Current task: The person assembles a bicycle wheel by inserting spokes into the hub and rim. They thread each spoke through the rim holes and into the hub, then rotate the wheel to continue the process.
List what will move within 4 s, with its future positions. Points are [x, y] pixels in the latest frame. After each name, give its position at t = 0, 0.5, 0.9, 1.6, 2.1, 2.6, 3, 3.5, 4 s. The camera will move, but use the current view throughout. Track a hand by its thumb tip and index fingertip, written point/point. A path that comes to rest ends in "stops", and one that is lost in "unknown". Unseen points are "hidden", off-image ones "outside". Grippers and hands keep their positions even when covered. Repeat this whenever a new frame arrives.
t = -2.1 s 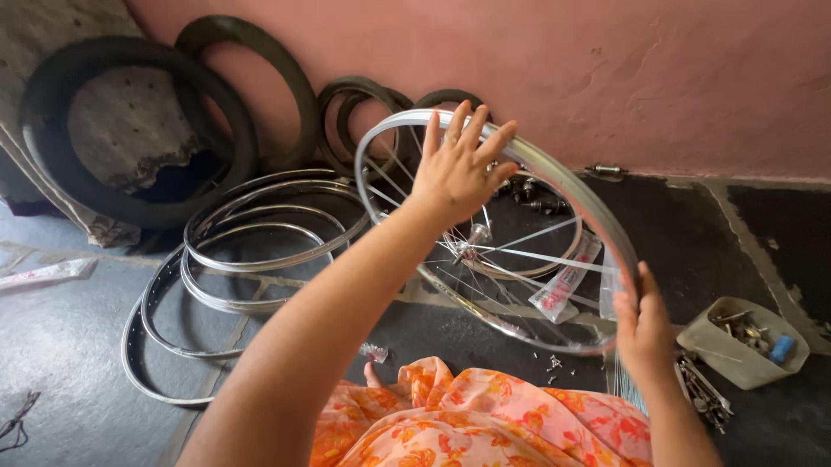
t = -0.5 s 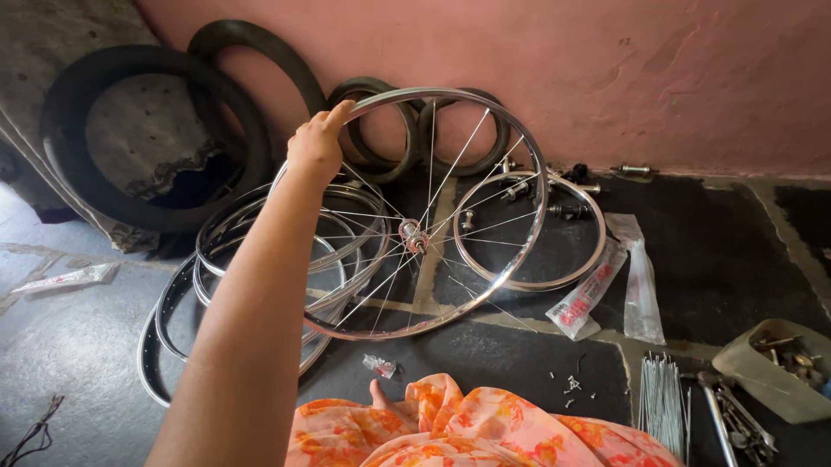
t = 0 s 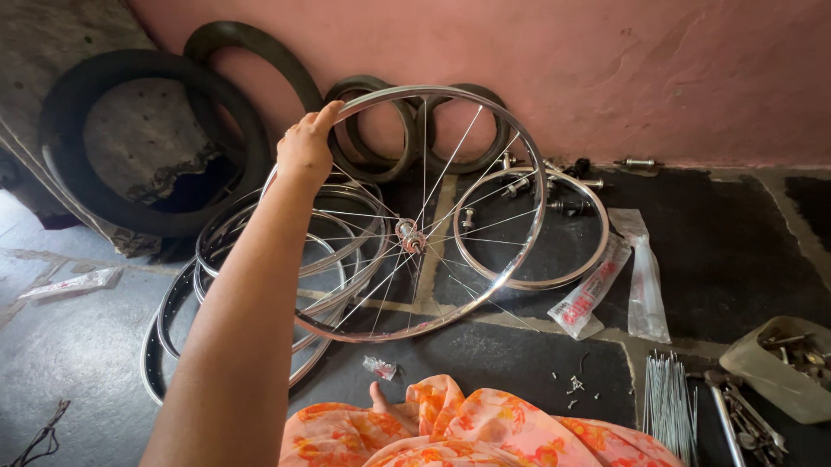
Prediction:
silver spoked bicycle wheel: [410, 217] [412, 217] [426, 213] [426, 211] [436, 210] [447, 212] [447, 211] [450, 213] [470, 217]
thin metal spoke: hidden [708, 376] [520, 310] [452, 303] [458, 303] [456, 307] [456, 307] [457, 296] [464, 264]
left hand: [317, 143]/[340, 102] [321, 151]/[341, 104] [352, 164]/[362, 103] [350, 147]/[360, 102] [358, 156]/[373, 100] [368, 164]/[384, 101] [368, 165]/[384, 101] [372, 158]/[394, 103] [404, 150]/[434, 102]

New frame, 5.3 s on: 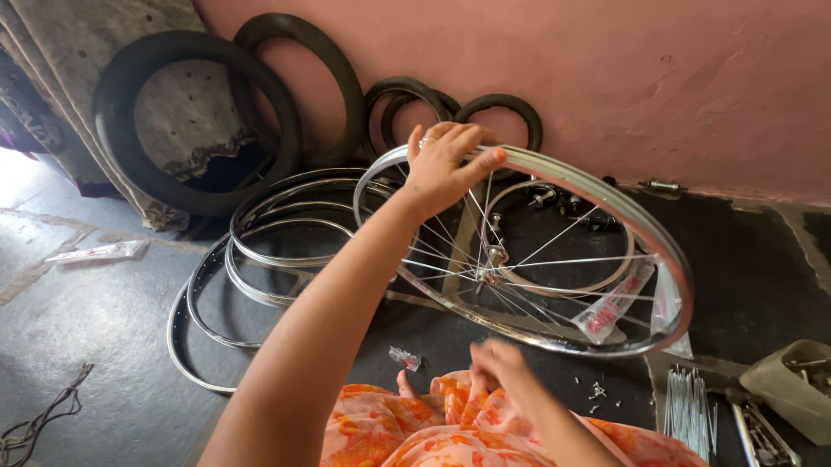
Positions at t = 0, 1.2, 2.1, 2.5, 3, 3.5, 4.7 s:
silver spoked bicycle wheel: [517, 253] [454, 269] [458, 267] [461, 266] [476, 269] [492, 274] [548, 286]
thin metal spoke: hidden [510, 279] [597, 294] [598, 291] [618, 300] [631, 333] hidden
left hand: [503, 157]/[490, 136] [451, 171]/[489, 128] [443, 170]/[466, 138] [451, 170]/[468, 137] [487, 182]/[498, 145] [534, 189]/[531, 155] [585, 198]/[579, 146]
right hand: [480, 352]/[483, 365] [552, 290]/[551, 288] [501, 377]/[496, 364] [568, 320]/[563, 313] [533, 280]/[526, 275] [486, 240]/[482, 234] [554, 228]/[543, 227]

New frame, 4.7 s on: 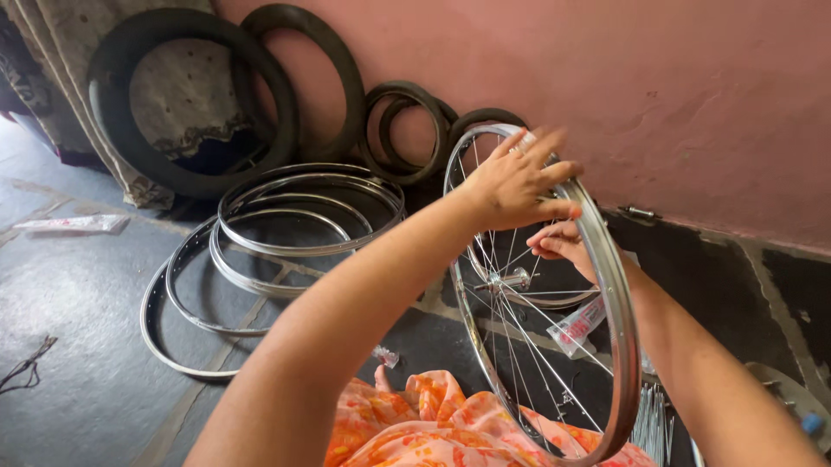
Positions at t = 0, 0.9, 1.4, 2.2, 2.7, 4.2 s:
silver spoked bicycle wheel: [535, 292] [504, 270] [460, 251] [455, 254] [442, 261] [421, 267]
left hand: [577, 210]/[576, 160] [522, 189]/[526, 187] [485, 169]/[483, 165] [496, 165]/[478, 171] [479, 166]/[484, 172] [429, 175]/[442, 167]
right hand: [543, 239]/[532, 238] [623, 211]/[607, 199] [483, 225]/[486, 205] [474, 204]/[469, 204] [466, 204]/[464, 204] [516, 378]/[515, 383]

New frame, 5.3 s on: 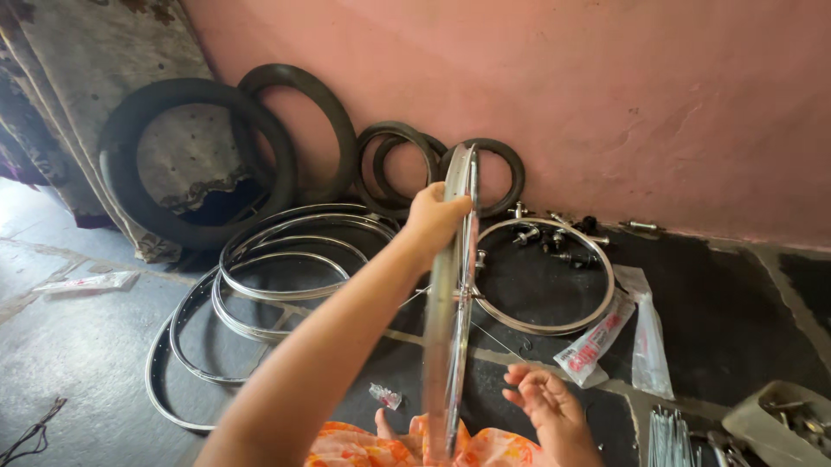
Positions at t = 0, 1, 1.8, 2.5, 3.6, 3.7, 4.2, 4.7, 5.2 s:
silver spoked bicycle wheel: [451, 296] [504, 329] stops
left hand: [470, 204]/[468, 200] [539, 317]/[545, 315] [542, 349]/[545, 352] [545, 343]/[549, 339] [544, 346]/[551, 337] [546, 349]/[551, 336] [542, 346]/[555, 334] [545, 351]/[558, 341] [539, 352]/[552, 342]
right hand: [524, 388]/[517, 390] [544, 465]/[537, 454] outside/[587, 454] [557, 352]/[557, 337] [562, 366]/[554, 345] [565, 365]/[556, 344] [570, 366]/[581, 334] [573, 387]/[597, 355] [575, 432]/[599, 404]

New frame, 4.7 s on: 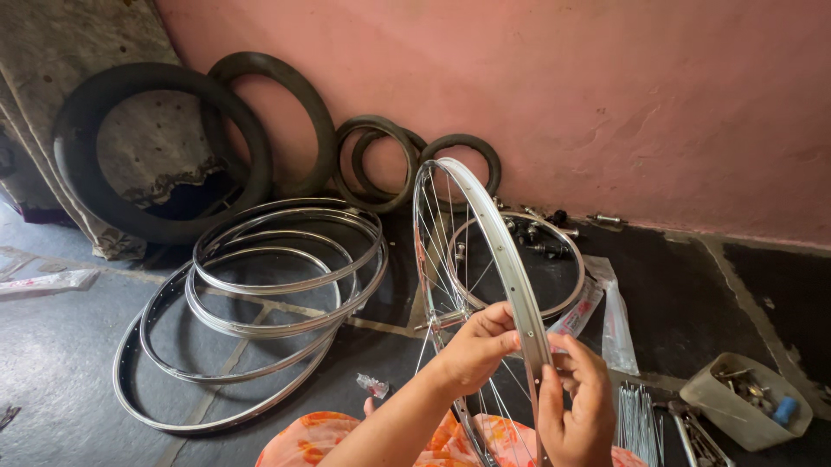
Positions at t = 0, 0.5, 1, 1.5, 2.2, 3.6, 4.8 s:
silver spoked bicycle wheel: [483, 319] [481, 321] [479, 322] [476, 319] [475, 320] [483, 319] [436, 294]
small metal spoke nipple: [532, 333] [523, 336] [523, 335] [517, 335] [516, 340] [527, 335] hidden
left hand: [521, 336]/[532, 327] [515, 337]/[527, 328] [516, 335]/[525, 326] [512, 338]/[522, 336] [508, 330]/[524, 330] [522, 336]/[526, 336] [448, 203]/[438, 179]
right hand: [547, 369]/[568, 337] [548, 412]/[570, 385] [546, 429]/[526, 410] [554, 415]/[520, 402] [552, 411]/[516, 404] [545, 416]/[522, 398] [411, 424]/[431, 378]

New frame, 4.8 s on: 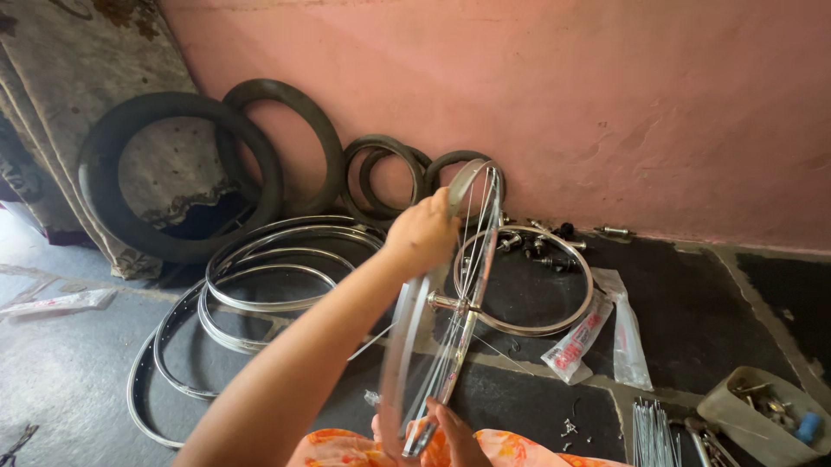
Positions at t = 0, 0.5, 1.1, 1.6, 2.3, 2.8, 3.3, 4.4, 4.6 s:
silver spoked bicycle wheel: [444, 309] [470, 276] [455, 306] [437, 308] [453, 296] [478, 298] [489, 291] stops
thin metal spoke: hidden hidden hidden hidden [543, 292] [542, 283] [528, 270] [499, 258] [501, 258]
left hand: [454, 217]/[444, 194] [415, 189]/[433, 177] [458, 189]/[447, 173] [450, 201]/[465, 178] [436, 209]/[450, 172] [432, 221]/[430, 204] [415, 229]/[414, 205] [482, 209]/[502, 184] [486, 210]/[505, 183]
right hand: [422, 442]/[440, 395] [596, 435]/[630, 399] [562, 424]/[559, 407] [496, 320]/[468, 328] [478, 327]/[475, 318] [485, 322]/[480, 321] [496, 321]/[494, 321] [487, 298]/[493, 295] [496, 288]/[504, 285]

